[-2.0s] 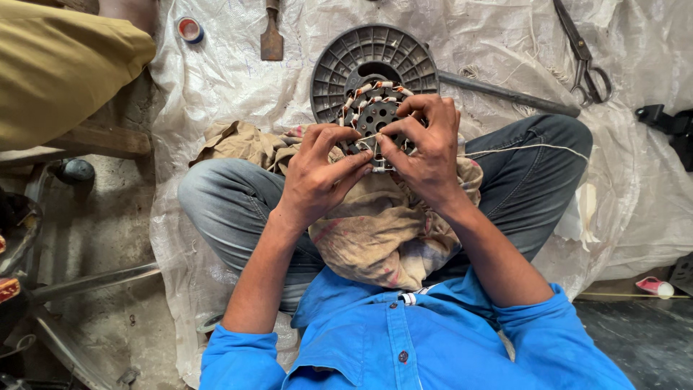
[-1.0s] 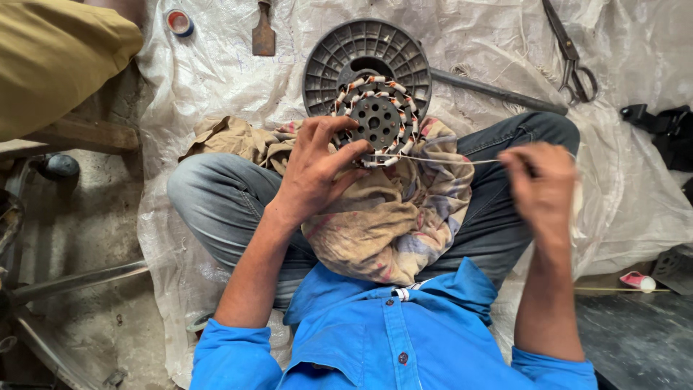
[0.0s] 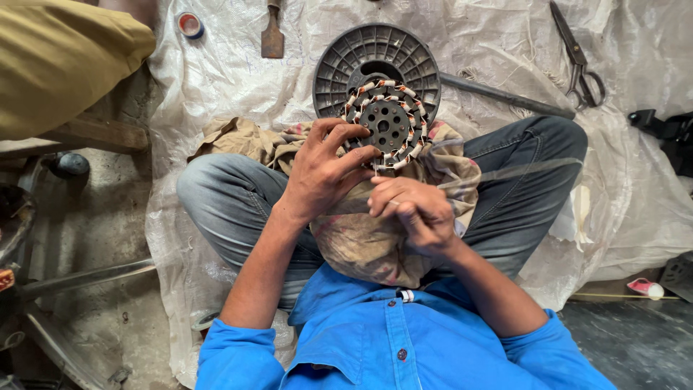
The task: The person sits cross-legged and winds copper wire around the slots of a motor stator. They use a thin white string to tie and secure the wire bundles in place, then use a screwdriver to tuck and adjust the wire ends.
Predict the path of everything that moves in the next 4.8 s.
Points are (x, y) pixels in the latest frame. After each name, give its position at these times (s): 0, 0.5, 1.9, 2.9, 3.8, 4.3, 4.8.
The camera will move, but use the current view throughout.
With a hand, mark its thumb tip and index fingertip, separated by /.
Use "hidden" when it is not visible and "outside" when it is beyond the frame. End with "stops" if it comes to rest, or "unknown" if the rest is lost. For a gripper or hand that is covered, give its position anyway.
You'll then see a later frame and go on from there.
thin white string: (378, 177) (386, 182) (411, 207) (235, 208) (235, 205) stops
left hand: (370, 173)/(376, 150) (372, 173)/(375, 148) (394, 238)/(379, 202) (352, 194)/(355, 178) (378, 207)/(376, 198) (365, 171)/(361, 162) (367, 166)/(360, 160)
right hand: (406, 203)/(391, 212) (399, 214)/(392, 220) (466, 247)/(467, 178) (474, 216)/(448, 206) (396, 198)/(394, 185) (390, 167)/(392, 154) (407, 160)/(412, 150)

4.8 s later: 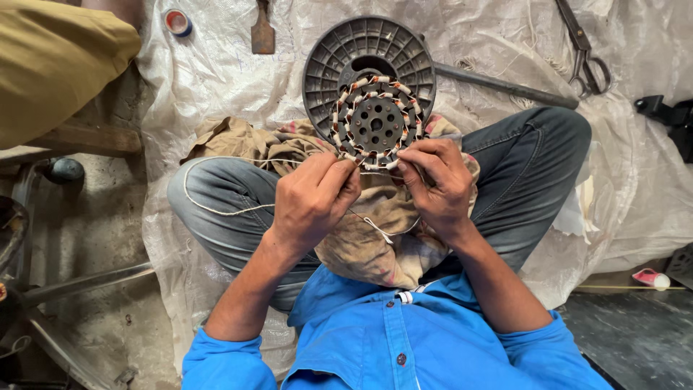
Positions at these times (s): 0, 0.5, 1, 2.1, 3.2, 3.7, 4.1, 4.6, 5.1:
thin white string: (227, 212) (227, 213) (227, 213) (228, 211) (490, 159) (456, 146) (480, 145) (517, 143) (495, 149)
left hand: (356, 171)/(348, 166) (359, 175)/(351, 172) (359, 171)/(351, 168) (380, 168)/(366, 160) (378, 184)/(370, 164) (396, 155)/(402, 106) (384, 145)/(389, 108) (377, 189)/(357, 176) (376, 189)/(372, 184)
right hand: (400, 161)/(403, 151) (401, 163)/(404, 153) (401, 163)/(405, 153) (383, 173)/(379, 164) (616, 116)/(640, 106) (477, 140)/(469, 136) unknown

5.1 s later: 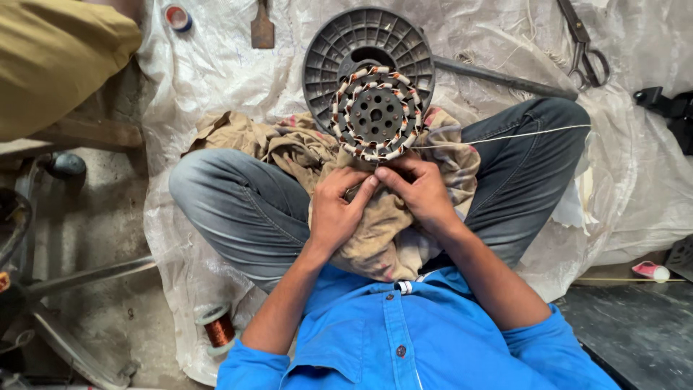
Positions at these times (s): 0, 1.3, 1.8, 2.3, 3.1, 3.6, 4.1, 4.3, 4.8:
round motor stator with copper coils: (376, 114) (376, 114) (376, 114) (375, 114) (349, 98) (341, 93) (349, 97) stops
thin white string: (493, 139) (455, 130) (489, 134) (502, 134) (507, 122) (494, 125) (506, 123) (497, 130) (499, 138)
left hand: (373, 180)/(369, 176) (362, 177)/(368, 174) (352, 171)/(351, 159) (372, 189)/(418, 108) (392, 145)/(330, 95) (375, 151)/(332, 91) (384, 145)/(341, 110) (374, 145)/(345, 117) (349, 153)/(341, 123)
right hand: (381, 172)/(378, 167) (485, 116)/(481, 114) (583, 104)/(596, 90) (387, 171)/(384, 157) (386, 129)/(386, 126) (376, 145)/(378, 144) (392, 138)/(395, 138) (386, 157)/(386, 152) (381, 181)/(382, 173)

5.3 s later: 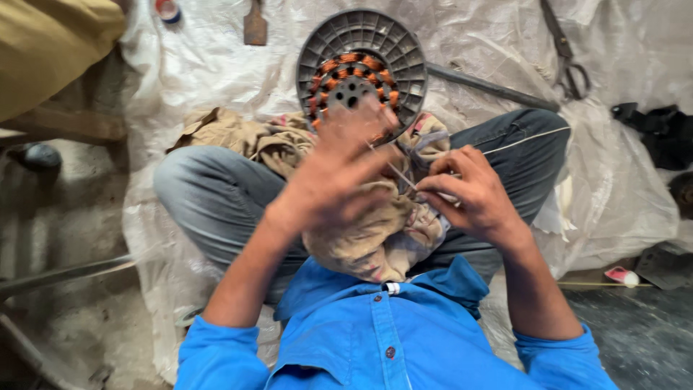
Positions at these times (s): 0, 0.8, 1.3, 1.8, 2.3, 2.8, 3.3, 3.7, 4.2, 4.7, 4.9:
thin white string: (403, 177) (502, 163) (440, 166) (401, 177) (308, 164) (296, 165) (267, 149) stops
yellow-handled screwdriver: hidden hidden hidden hidden hidden hidden (500, 108) (480, 92) (529, 87) (600, 79) (419, 144)
left hand: (379, 195)/(390, 153) (416, 216)/(415, 173) (275, 241)/(287, 229) (400, 221)/(395, 198) (226, 176)/(216, 166) (389, 215)/(389, 195) (342, 218)/(343, 203) (338, 204)/(336, 193) (374, 189)/(371, 180) (344, 156)/(344, 157) (249, 79)/(256, 81)
right hand: (421, 197)/(419, 185) (641, 143)/(602, 104) (676, 102)/(647, 79) (390, 264)/(378, 183) (630, 102)/(619, 95) (401, 200)/(417, 161) (473, 124)/(483, 103) (480, 108)/(492, 100) (513, 108)/(519, 113) (578, 76)/(590, 61) (417, 144)/(416, 120)

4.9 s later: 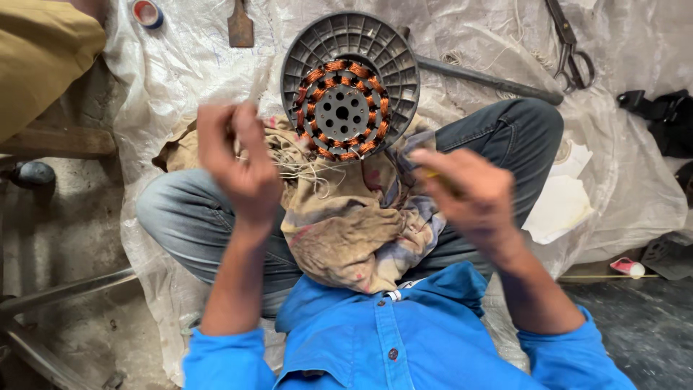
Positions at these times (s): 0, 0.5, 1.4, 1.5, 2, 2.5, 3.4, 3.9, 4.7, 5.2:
round motor stator with copper coils: (342, 112) (341, 102) (349, 89) (353, 91) (357, 100) (355, 101) (359, 107) (356, 116) (349, 113) (349, 113)
thin white string: (300, 170) (300, 170) (300, 170) (300, 170) (300, 170) (300, 170) (300, 170) (300, 170) (285, 187) (345, 225)
yellow-handled screwdriver: (424, 173) (382, 161) (397, 160) (396, 159) (398, 166) (391, 161) (408, 182) hidden hidden hidden
left hand: (247, 110)/(255, 111) (352, 88)/(347, 89) (336, 69)/(340, 69) (340, 70)/(342, 72) (358, 129)/(352, 120) (370, 150)/(369, 133) (370, 149)/(369, 137) (352, 153)/(352, 143) (396, 203)/(402, 195) (448, 301)/(444, 283)
right hand: (422, 172)/(422, 149) (388, 177)/(386, 154) (387, 165)/(388, 167) (386, 162)/(381, 168) (386, 166)/(394, 147) (388, 167)/(392, 150) (404, 193)/(406, 171) (565, 128)/(563, 122) (417, 190)/(407, 174) (642, 76)/(639, 74)

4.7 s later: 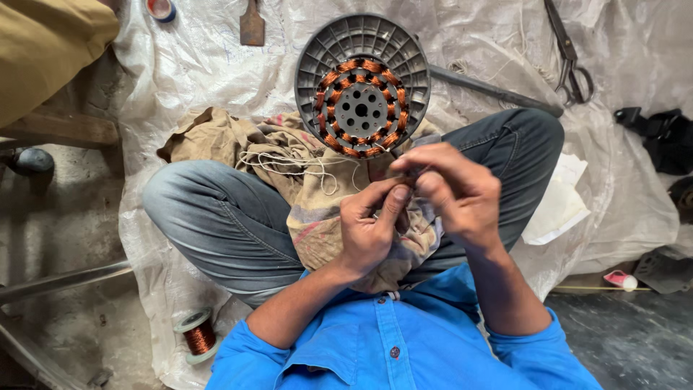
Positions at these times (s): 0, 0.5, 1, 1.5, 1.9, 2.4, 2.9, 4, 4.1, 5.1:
thin white string: (298, 168) (359, 209) (377, 249) (379, 246) (378, 243) (379, 243) (379, 241) (354, 191) (348, 189) (446, 137)
left hand: (403, 193)/(409, 186) (451, 292)/(447, 274) (400, 201)/(397, 183) (384, 200)/(381, 191) (379, 178)/(379, 176) (388, 169)/(373, 172) (372, 152)/(359, 148) (394, 230)/(404, 220) (379, 209)/(405, 194) (342, 205)/(373, 187)
right hand: (426, 178)/(415, 163) (647, 74)/(644, 72) (406, 195)/(400, 177) (404, 177)/(413, 163) (413, 148)/(416, 139) (376, 104)/(376, 99) (366, 112)/(369, 101) (422, 196)/(412, 182) (443, 182)/(438, 172) (665, 117)/(671, 106)

